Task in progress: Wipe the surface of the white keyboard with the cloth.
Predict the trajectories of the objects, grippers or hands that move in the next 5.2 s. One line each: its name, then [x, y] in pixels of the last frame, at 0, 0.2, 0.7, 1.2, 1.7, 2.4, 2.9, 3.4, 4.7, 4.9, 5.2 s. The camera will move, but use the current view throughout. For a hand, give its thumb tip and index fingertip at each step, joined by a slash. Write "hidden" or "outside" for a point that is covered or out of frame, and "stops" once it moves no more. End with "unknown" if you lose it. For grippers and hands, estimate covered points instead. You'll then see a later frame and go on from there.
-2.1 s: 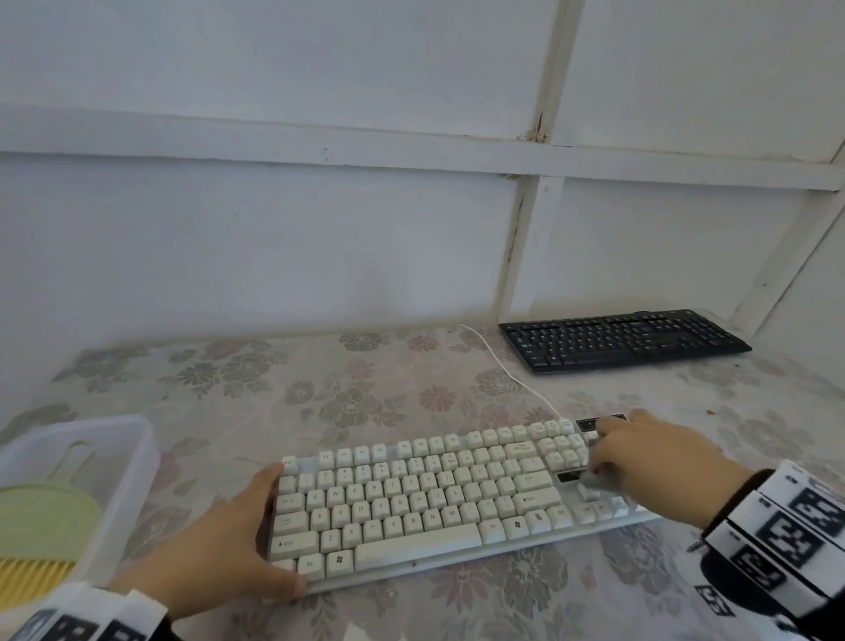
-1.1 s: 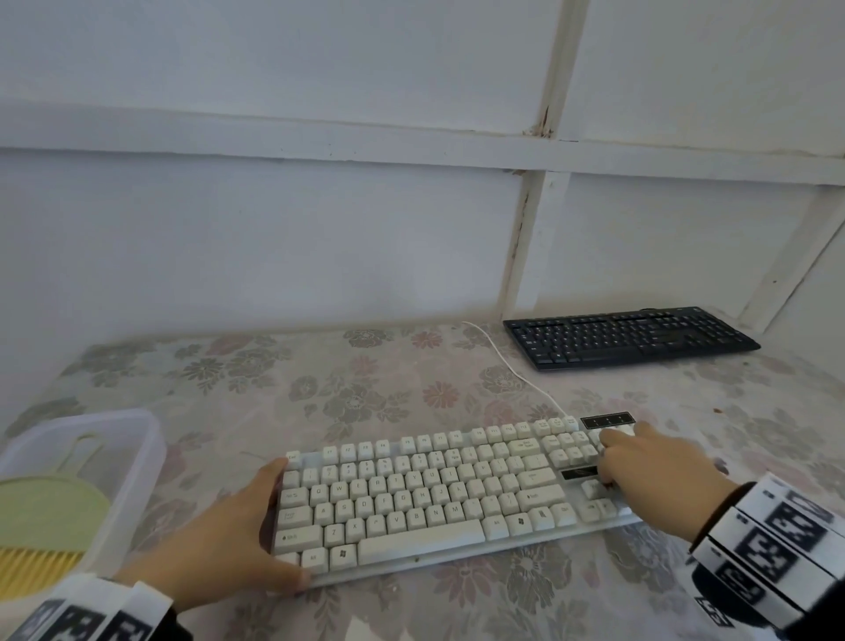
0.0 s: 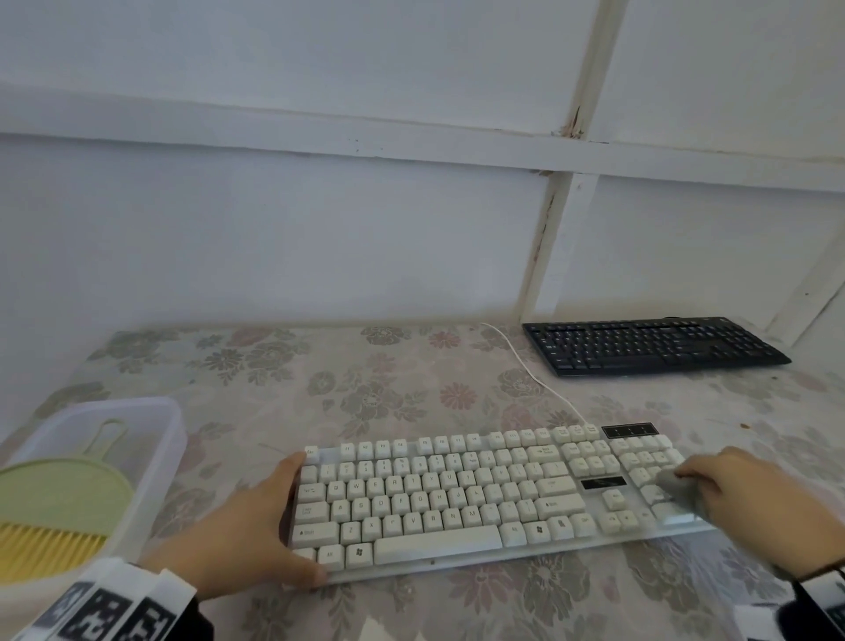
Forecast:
gray cloth: [679, 489] [519, 484] [302, 561] [451, 547] [363, 537] [499, 552] [535, 535] [571, 542] [630, 509] [609, 517] [633, 520]
left hand: [335, 573]/[321, 442] [331, 575]/[320, 442] [323, 572]/[298, 439] [344, 567]/[307, 440] [349, 596]/[306, 440] [347, 564]/[307, 443] [348, 558]/[302, 445] [355, 570]/[308, 444] [348, 559]/[304, 441] stops
right hand: [657, 483]/[662, 506] [498, 493]/[477, 489] [320, 536]/[313, 528] [469, 545]/[432, 530] [388, 509]/[355, 510] [509, 543]/[473, 550] [546, 527]/[504, 519] [587, 540]/[548, 538] [640, 518]/[600, 510] [606, 540]/[574, 505] [648, 546]/[625, 522]

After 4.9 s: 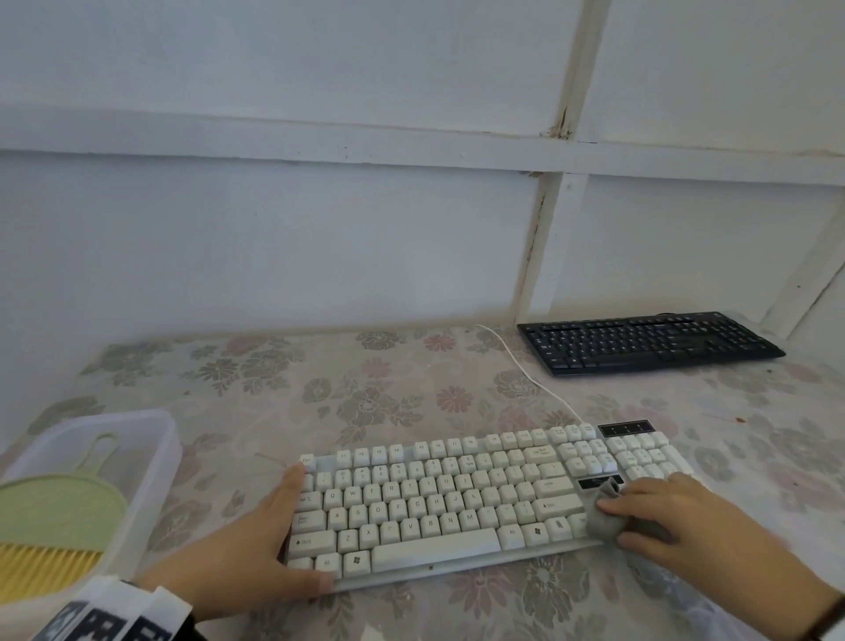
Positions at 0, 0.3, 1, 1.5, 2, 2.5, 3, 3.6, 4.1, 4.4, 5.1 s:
gray cloth: [606, 517] [631, 519] [669, 510] [718, 491] [685, 498] [645, 493] [675, 530] [496, 587] [415, 589] [526, 574] [525, 561]
right hand: [604, 541]/[572, 506] [646, 545]/[623, 522] [690, 531]/[669, 523] [730, 510]/[716, 514] [700, 505]/[684, 513] [732, 594]/[670, 555] [674, 528]/[677, 553] [484, 572]/[453, 551] [434, 566]/[422, 557] [529, 547]/[514, 562] [526, 542]/[524, 548]

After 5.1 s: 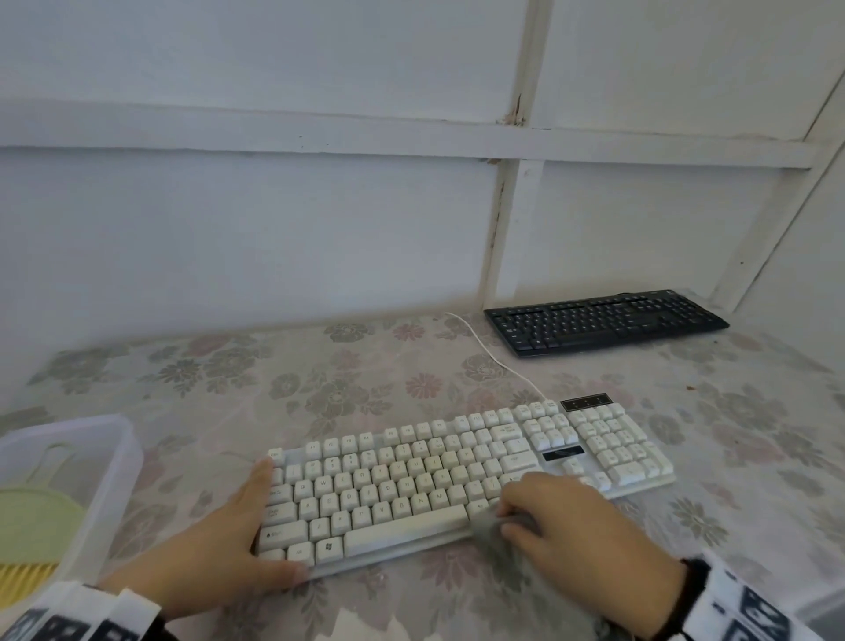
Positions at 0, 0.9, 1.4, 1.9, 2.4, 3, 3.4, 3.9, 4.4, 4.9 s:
gray cloth: [491, 531] [691, 510] [527, 567] [535, 556] [573, 554] [507, 572] [531, 581] [515, 575] [517, 572] [659, 521]
left hand: [325, 558]/[268, 445] [316, 566]/[274, 442] [318, 563]/[272, 443] [316, 564]/[273, 443] [315, 564]/[275, 441] [309, 567]/[274, 442] [329, 557]/[268, 445] [319, 563]/[272, 444] stops
right hand: [492, 513]/[490, 519] [677, 479]/[691, 493] [494, 505]/[512, 528] [501, 495]/[524, 516] [523, 497]/[537, 508] [482, 535]/[485, 543] [480, 505]/[514, 529] [488, 536]/[500, 552] [478, 516]/[485, 536] [630, 492]/[632, 510]

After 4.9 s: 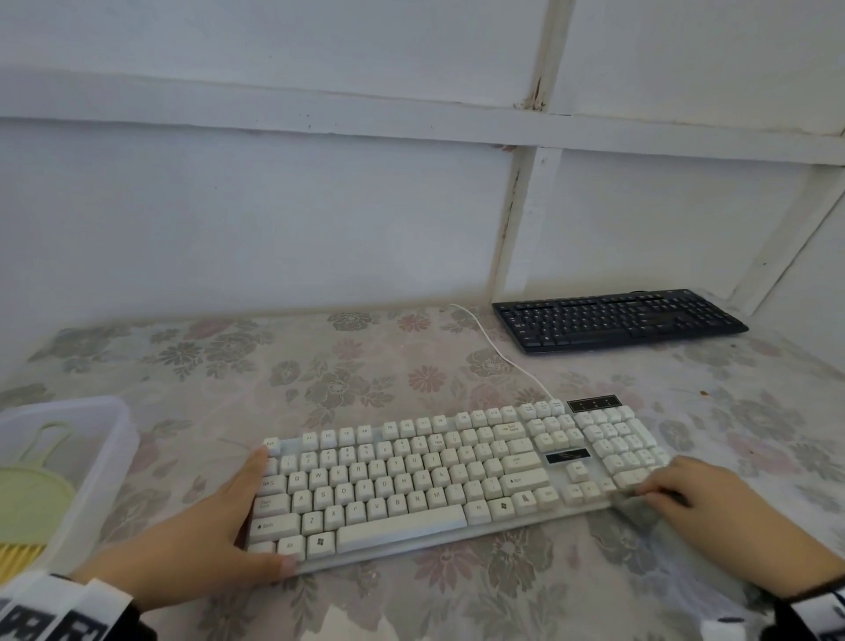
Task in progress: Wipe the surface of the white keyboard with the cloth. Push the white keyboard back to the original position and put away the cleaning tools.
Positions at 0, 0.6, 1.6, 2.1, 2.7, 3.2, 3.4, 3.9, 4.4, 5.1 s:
white keyboard: [458, 476] [458, 476] [458, 476] [458, 476] [458, 476] [458, 476] [458, 476] [458, 476] [471, 473] [392, 433]
gray cloth: [667, 534] [759, 516] [149, 439] [44, 520] [56, 512] [60, 474] stops
clear plastic tub with green and yellow brush set: [46, 492] [46, 492] [46, 492] [23, 519] [18, 490] stops
left hand: [303, 564]/[269, 431] [307, 572]/[272, 440] outside outside outside [48, 518]/[117, 380] [232, 511]/[231, 398] [335, 539]/[304, 449] [324, 554]/[273, 448] [244, 510]/[230, 434]
right hand: [637, 500]/[638, 520] [699, 484]/[701, 463] [100, 415]/[95, 392] [38, 477]/[39, 477] [58, 473]/[87, 454] [322, 428]/[333, 378] [424, 451]/[452, 387] [635, 492]/[633, 411] [638, 503]/[614, 434] [543, 454]/[534, 411]

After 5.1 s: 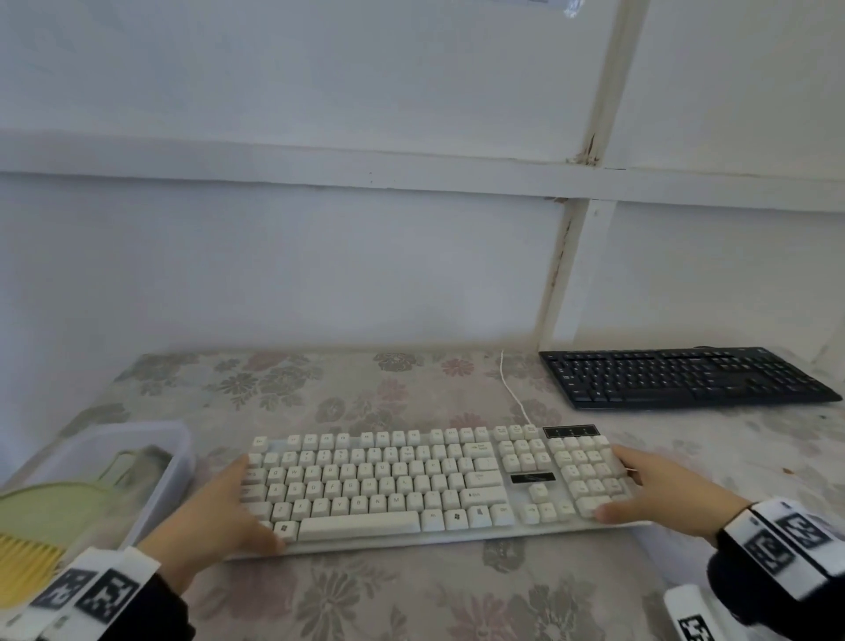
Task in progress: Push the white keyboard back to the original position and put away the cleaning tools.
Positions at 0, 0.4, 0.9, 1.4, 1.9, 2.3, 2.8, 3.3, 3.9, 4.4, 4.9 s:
white keyboard: [430, 484] [412, 448] [403, 412] [403, 386] [405, 378] stops
gray cloth: [121, 500] [121, 500] [121, 500] [121, 500] [121, 500] [121, 500] [121, 500] [121, 500] [137, 479] [198, 407] [218, 375]
clear plastic tub with green and yellow brush set: [82, 513] [82, 513] [82, 513] [82, 513] [82, 513] [82, 513] [82, 513] [82, 513] [112, 489] [177, 414] [198, 382]
left hand: [282, 550]/[276, 470] [280, 503]/[271, 444] [290, 451]/[267, 413] [301, 419]/[275, 389] [299, 405]/[282, 383] [322, 424]/[292, 394] [276, 517]/[262, 434] outside outside/[36, 444] [113, 452]/[125, 381] [147, 413]/[158, 357]
right hand: [593, 524]/[583, 474] [544, 480]/[546, 434] [528, 432]/[547, 404] [519, 402]/[538, 394] [520, 397]/[539, 390] [519, 410]/[535, 375] [389, 482]/[407, 418] [87, 590]/[157, 474] [64, 536]/[142, 446] [142, 447]/[194, 392] [174, 405]/[216, 375]

